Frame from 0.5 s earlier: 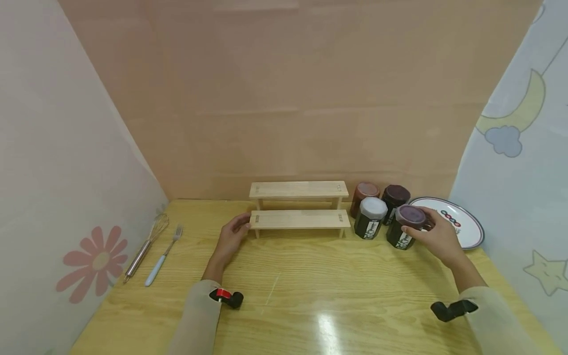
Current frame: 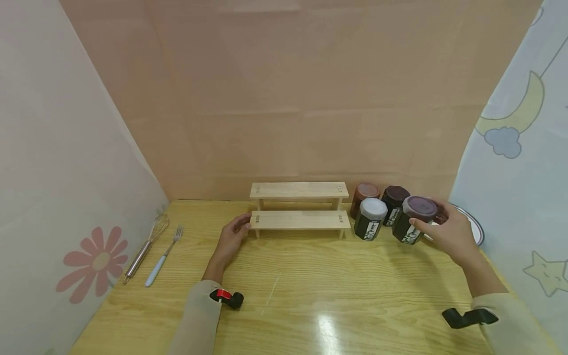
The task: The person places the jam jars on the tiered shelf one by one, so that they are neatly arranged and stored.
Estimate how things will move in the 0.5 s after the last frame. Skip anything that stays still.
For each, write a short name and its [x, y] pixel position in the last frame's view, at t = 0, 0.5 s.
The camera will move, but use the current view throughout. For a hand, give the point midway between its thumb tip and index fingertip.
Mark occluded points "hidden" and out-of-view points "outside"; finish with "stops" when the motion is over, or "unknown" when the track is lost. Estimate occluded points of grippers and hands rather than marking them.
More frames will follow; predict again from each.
dark jam jar with purple lid: [414, 220] [393, 201]
right hand: [426, 211] [405, 190]

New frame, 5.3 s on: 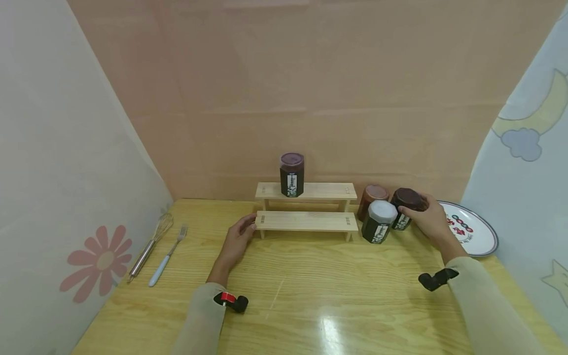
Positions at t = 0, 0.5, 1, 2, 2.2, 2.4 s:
dark jam jar with maroon lid: [404, 209] [404, 210] [410, 204] [409, 176] [398, 170] [389, 169]
right hand: [416, 198] [416, 199] [422, 194] [422, 163] [411, 157] [401, 154]

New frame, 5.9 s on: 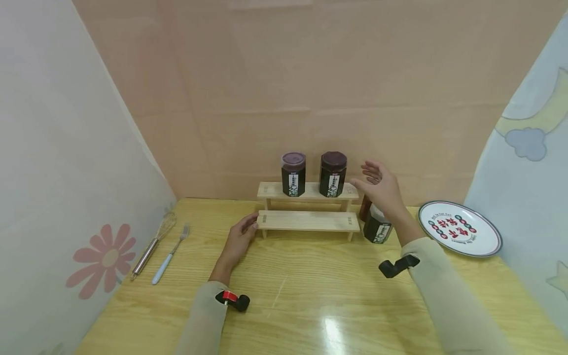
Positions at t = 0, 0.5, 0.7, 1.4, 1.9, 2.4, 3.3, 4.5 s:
dark jam jar with white lid: [378, 226] [378, 226] [378, 226] [380, 222] [383, 223] [382, 217] [360, 210] [306, 210]
right hand: [366, 169] [394, 198] [396, 206] [392, 213] [395, 213] [394, 207] [367, 199] [311, 199]

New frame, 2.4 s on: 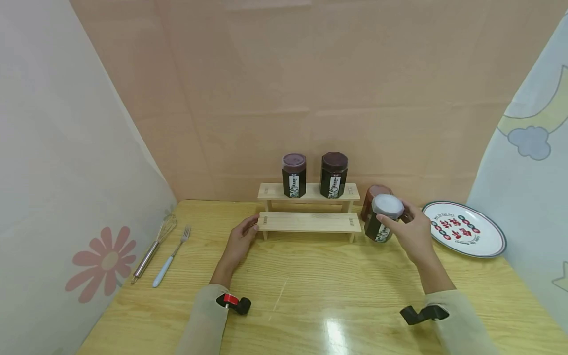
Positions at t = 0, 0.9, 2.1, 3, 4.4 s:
dark jam jar with white lid: [383, 218] [362, 211] [307, 211] [298, 210] [295, 208]
right hand: [396, 208] [368, 199] [312, 200] [305, 202] [315, 204]

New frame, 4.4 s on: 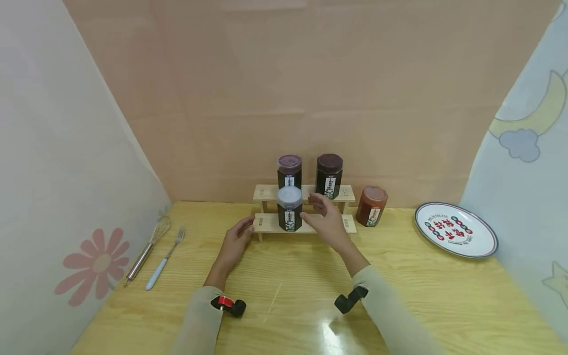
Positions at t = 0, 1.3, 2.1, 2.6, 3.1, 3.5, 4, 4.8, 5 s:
red jam jar: [372, 206] [371, 207] [372, 208] [373, 209] [376, 209] [374, 210] [358, 213] [336, 213] [333, 214]
right hand: [310, 205] [388, 195] [384, 197] [385, 198] [389, 198] [387, 199] [367, 203] [343, 203] [340, 203]

